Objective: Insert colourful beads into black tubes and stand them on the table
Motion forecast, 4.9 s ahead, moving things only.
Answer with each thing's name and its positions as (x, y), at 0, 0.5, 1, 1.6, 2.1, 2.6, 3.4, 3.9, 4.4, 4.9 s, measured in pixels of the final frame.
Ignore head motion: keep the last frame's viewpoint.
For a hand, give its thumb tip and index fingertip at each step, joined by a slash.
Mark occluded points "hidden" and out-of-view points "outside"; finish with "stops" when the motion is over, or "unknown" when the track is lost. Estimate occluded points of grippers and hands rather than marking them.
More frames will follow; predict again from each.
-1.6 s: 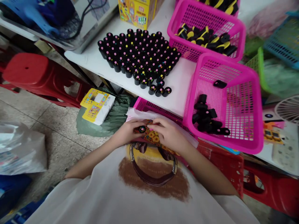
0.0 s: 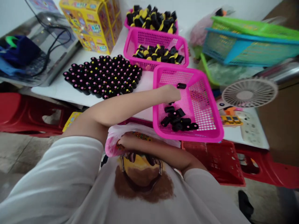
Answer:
black tube: (171, 102) (115, 143) (125, 146) (124, 146) (112, 139) (129, 108) (135, 104) stops
black tube: (181, 86) (181, 86) (181, 86) (181, 86) (181, 86) (181, 86) (181, 86) (151, 106) (103, 138) (88, 148)
left hand: (168, 99)/(173, 102) (115, 148)/(117, 140) (123, 152)/(124, 145) (121, 151)/(123, 145) (111, 143)/(110, 137) (127, 116)/(131, 106) (157, 72)/(162, 74) (185, 89)/(179, 93) (103, 147)/(102, 136) (92, 155)/(86, 149)
right hand: (124, 148)/(123, 149) (128, 144)/(124, 143) (125, 147)/(123, 148) (127, 150)/(121, 154) (140, 152)/(135, 152) (151, 152)/(145, 150) (139, 148)/(137, 147) (143, 146)/(139, 147) (133, 143)/(133, 140) (123, 146)/(120, 148)

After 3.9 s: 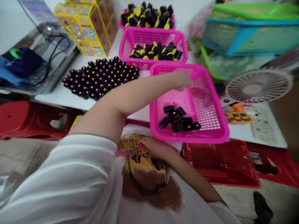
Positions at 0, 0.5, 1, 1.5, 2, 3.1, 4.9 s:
black tube: (148, 108) (102, 142) (90, 151) (101, 151) (120, 152) (122, 149) (135, 105)
left hand: (185, 87)/(179, 90) (100, 151)/(100, 139) (91, 159)/(85, 153) (100, 156)/(99, 148) (117, 156)/(118, 149) (119, 154)/(119, 147) (159, 121)/(169, 101)
right hand: (144, 148)/(140, 148) (134, 145)/(134, 141) (125, 148)/(122, 150) (124, 149)/(118, 153) (121, 152)/(117, 152) (124, 153)/(120, 158) (127, 149)/(120, 151)

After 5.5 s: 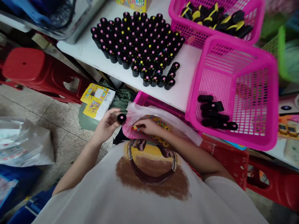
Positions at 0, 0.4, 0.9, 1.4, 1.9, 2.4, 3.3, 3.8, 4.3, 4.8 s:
black tube: (121, 118) (137, 126) (138, 126) (159, 92) hidden hidden (163, 84) stops
black tube: (205, 98) (205, 98) (205, 98) (205, 98) (205, 98) (217, 96) (129, 128) (137, 129) (147, 101) (161, 84)
left hand: (122, 124)/(120, 113) (137, 131)/(140, 123) (139, 132)/(142, 123) (159, 96)/(160, 87) (183, 84)/(187, 77) (215, 94)/(212, 97) (129, 130)/(130, 125) (138, 133)/(138, 125) (148, 106)/(149, 98) (160, 86)/(165, 73)
right hand: (139, 129)/(131, 128) (150, 125)/(138, 123) (146, 124)/(139, 124) (153, 135)/(145, 135) (151, 127)/(148, 129) (138, 126)/(135, 129) (141, 126)/(135, 125) (139, 127)/(135, 126) (155, 129)/(150, 131) (151, 128)/(149, 131)

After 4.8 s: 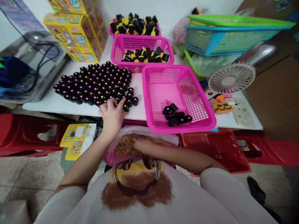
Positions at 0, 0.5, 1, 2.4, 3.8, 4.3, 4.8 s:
black tube: (167, 110) (146, 120) (118, 134) (121, 152) (129, 107) stops
black tube: (173, 108) (173, 108) (173, 108) (173, 108) (173, 108) (175, 98) (97, 152)
left hand: (124, 110)/(124, 100) (168, 109)/(170, 109) (119, 139)/(119, 134) (123, 156)/(122, 147) (170, 104)/(172, 101) (177, 105)/(174, 100) (104, 153)/(104, 149)
right hand: (137, 146)/(136, 150) (124, 146)/(128, 152) (125, 148)/(121, 152) (120, 149)/(115, 151) (127, 147)/(124, 149) unknown

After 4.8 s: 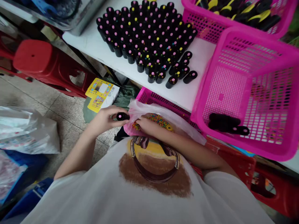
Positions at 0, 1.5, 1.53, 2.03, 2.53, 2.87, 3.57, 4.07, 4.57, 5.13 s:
black tube: (122, 116) (140, 124) (139, 123) (168, 85) (171, 84) stops
black tube: hidden hidden hidden hidden hidden hidden (127, 105) (115, 113) (130, 122) (141, 125)
left hand: (130, 120)/(128, 116) (142, 132)/(142, 121) (142, 132)/(142, 121) (166, 91)/(169, 82) (194, 84)/(202, 71) (218, 116)/(218, 114) (130, 112)/(132, 103) (118, 119)/(119, 108) (131, 125)/(134, 118) (139, 129)/(143, 121)
right hand: (139, 124)/(134, 124) (149, 122)/(142, 121) (151, 122)/(143, 122) (156, 127)/(150, 128) (155, 125)/(153, 128) (155, 126)/(151, 129) (146, 125)/(141, 125) (140, 125)/(134, 125) (142, 125)/(137, 123) (143, 121)/(142, 123)

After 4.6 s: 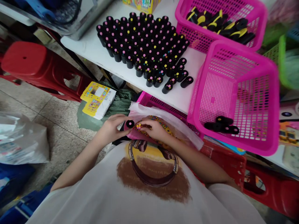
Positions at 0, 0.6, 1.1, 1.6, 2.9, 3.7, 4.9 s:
black tube: (129, 124) (140, 127) (138, 128) (159, 94) hidden (170, 88) (170, 88)
black tube: (211, 126) (211, 126) (211, 126) (211, 126) (204, 88) (126, 125) (140, 126)
left hand: (130, 128)/(133, 121) (138, 132)/(142, 123) (139, 132)/(144, 124) (156, 100)/(161, 90) (193, 97)/(213, 74) (130, 131)/(127, 120) (142, 131)/(144, 122)
right hand: (141, 128)/(135, 126) (143, 123)/(142, 125) (146, 130)/(137, 134) (153, 134)/(142, 132) (148, 125)/(145, 127) (137, 129)/(131, 129) (151, 124)/(141, 123)

